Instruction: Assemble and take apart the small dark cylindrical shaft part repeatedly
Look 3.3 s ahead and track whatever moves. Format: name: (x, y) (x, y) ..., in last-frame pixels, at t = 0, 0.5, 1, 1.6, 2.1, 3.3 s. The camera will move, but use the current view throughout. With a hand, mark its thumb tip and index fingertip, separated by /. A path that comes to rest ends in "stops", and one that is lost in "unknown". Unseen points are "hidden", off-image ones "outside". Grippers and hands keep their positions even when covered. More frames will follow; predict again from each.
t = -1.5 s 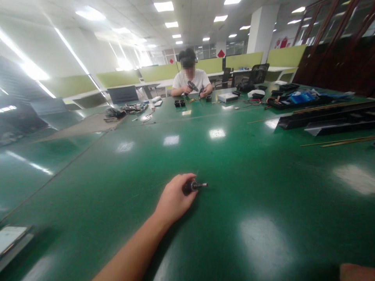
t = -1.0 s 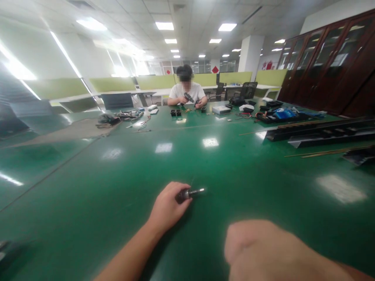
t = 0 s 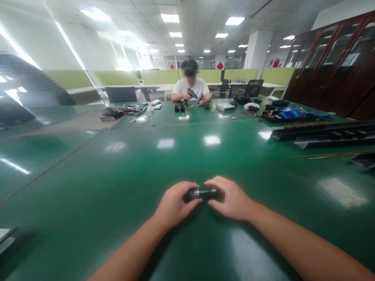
left hand: (198, 199)/(198, 190) (202, 203)/(204, 197) (203, 204)/(204, 196) (202, 203)/(203, 195) stops
right hand: (211, 203)/(204, 187) (210, 204)/(206, 198) (210, 203)/(206, 200) (210, 202)/(207, 199) (210, 202)/(208, 199) (211, 200)/(211, 198)

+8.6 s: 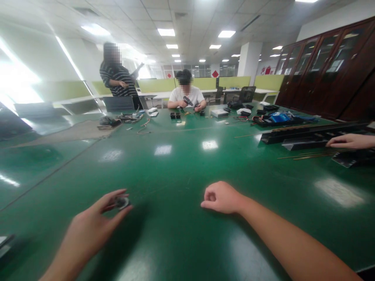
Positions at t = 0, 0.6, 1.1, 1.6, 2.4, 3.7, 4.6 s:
small dark cylindrical shaft part: (120, 203) (192, 196) (192, 202) (190, 202) (194, 197) stops
left hand: (128, 204)/(125, 192) (194, 200)/(196, 193) (193, 205)/(199, 199) (194, 205)/(199, 199) (194, 201)/(196, 192) (196, 204)/(197, 197) (194, 203)/(196, 197)
right hand: (202, 206)/(207, 204) (203, 206)/(209, 204) (203, 207)/(208, 204) (204, 207)/(208, 204) (205, 202)/(206, 199) (201, 204)/(199, 200) (201, 203)/(200, 201)

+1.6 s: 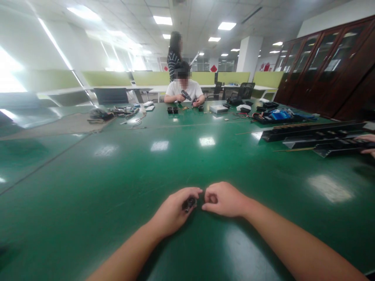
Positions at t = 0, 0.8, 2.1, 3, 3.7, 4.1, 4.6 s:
small dark cylindrical shaft part: (190, 204) (194, 197) (196, 201) (196, 200) (194, 198) stops
left hand: (194, 206)/(200, 200) (194, 202)/(196, 193) (196, 205)/(197, 198) (194, 204)/(196, 198) (193, 203)/(195, 196) stops
right hand: (204, 209)/(208, 205) (205, 203)/(207, 200) (202, 205)/(199, 201) (202, 205)/(200, 203) (203, 202)/(203, 200) stops

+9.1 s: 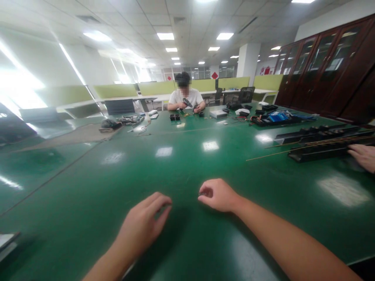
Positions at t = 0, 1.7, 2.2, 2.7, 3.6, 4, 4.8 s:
small dark cylindrical shaft part: hidden hidden hidden (124, 200) (189, 199) (191, 199) (190, 196)
right hand: (200, 199)/(201, 197) (196, 209)/(199, 207) (196, 210)/(199, 207) (195, 208)/(203, 207) (203, 206)/(204, 200) (204, 208)/(200, 203) (202, 210)/(208, 211)

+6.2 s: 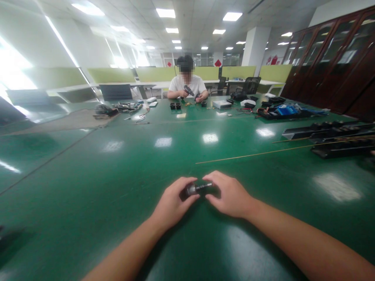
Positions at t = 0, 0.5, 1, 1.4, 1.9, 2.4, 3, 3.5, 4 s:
small dark cylindrical shaft part: (195, 189) (199, 193) (200, 195) (200, 195) (200, 195) (200, 195) (199, 193) (196, 191) (194, 189)
left hand: (196, 195)/(198, 183) (199, 198)/(201, 191) (201, 201)/(202, 192) (201, 201)/(202, 193) (200, 200)/(202, 192) (200, 200)/(201, 192) (199, 199)/(200, 190) (196, 196)/(197, 188) (194, 195)/(195, 186)
right hand: (210, 196)/(203, 181) (207, 199)/(203, 193) (207, 199)/(204, 197) (206, 200)/(205, 198) (207, 200)/(205, 198) (207, 200)/(205, 197) (207, 198)/(206, 195) (208, 195)/(207, 192) (209, 193)/(209, 191)

